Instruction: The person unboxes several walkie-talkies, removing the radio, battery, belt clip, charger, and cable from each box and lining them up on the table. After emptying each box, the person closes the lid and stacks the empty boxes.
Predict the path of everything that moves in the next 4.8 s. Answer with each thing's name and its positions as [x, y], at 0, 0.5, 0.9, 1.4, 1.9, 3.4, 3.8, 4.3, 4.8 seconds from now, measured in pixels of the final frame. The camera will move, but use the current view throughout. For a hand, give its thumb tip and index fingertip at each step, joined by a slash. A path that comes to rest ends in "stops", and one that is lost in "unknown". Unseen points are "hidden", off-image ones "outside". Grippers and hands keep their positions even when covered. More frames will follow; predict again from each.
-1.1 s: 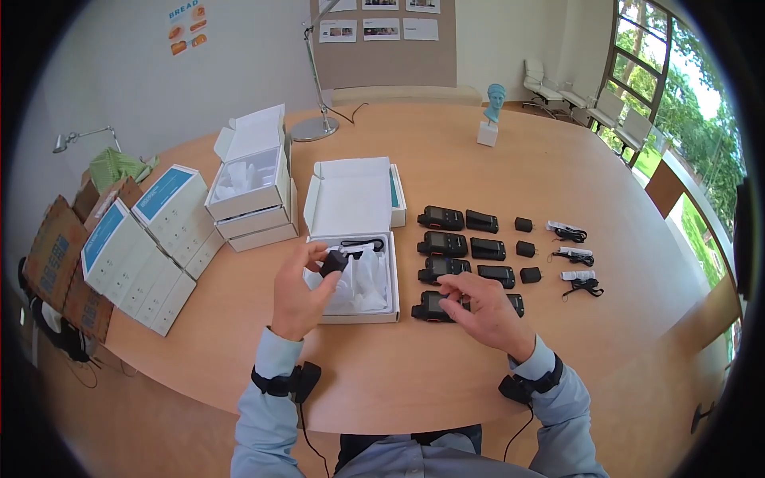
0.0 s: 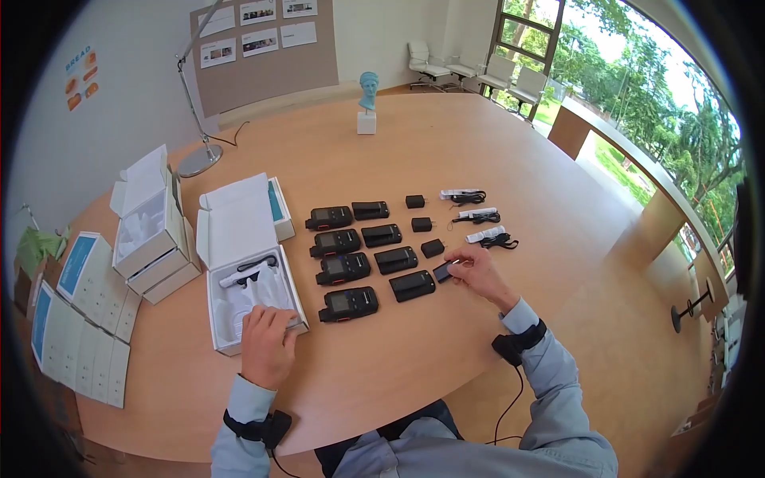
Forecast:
bundled black cable with white packet: [253, 266] [253, 266] [253, 266] [249, 284] [224, 267] [269, 257] [365, 291] [494, 253] [484, 248]
left hand: [293, 333]/[294, 318] [291, 342]/[290, 327] [234, 300]/[234, 286] [240, 302]/[236, 297] [219, 292]/[212, 290] [281, 292]/[284, 299] [369, 320]/[372, 329] [377, 326]/[380, 319] [355, 324]/[358, 317]
right hand: [449, 268]/[447, 261] [451, 268]/[449, 263] [441, 254]/[438, 246] [381, 280]/[377, 270] [377, 284]/[375, 275] [270, 277]/[270, 276] [364, 303]/[357, 301] [498, 261]/[495, 250] [492, 254]/[488, 245]

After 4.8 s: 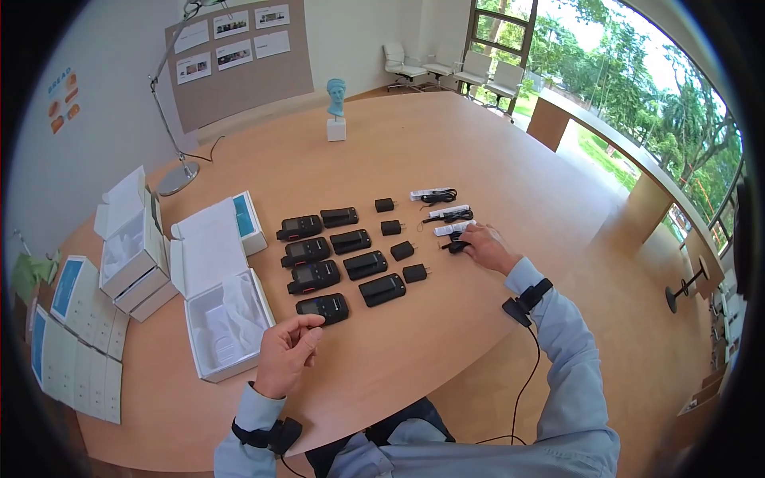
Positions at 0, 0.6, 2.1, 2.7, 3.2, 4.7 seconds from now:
bundled black cable with white packet: [457, 246] [464, 261] [459, 267] stops
open white box with plastic tray: [229, 319] [229, 319] [174, 315] [102, 231] [109, 243] [110, 245]
closed white box with teal lid: [247, 220] [247, 220] [247, 220] [247, 220] [247, 220] [226, 263]
left hand: [319, 331]/[324, 325] [211, 301]/[213, 291] [130, 313]/[128, 296] [170, 310]/[173, 308] [176, 311]/[177, 308] [197, 314]/[186, 302]
right hand: [464, 252]/[461, 243] [469, 277]/[466, 242] [226, 357]/[215, 342] [125, 244]/[131, 231] [125, 252]/[127, 240] [214, 276]/[219, 247]

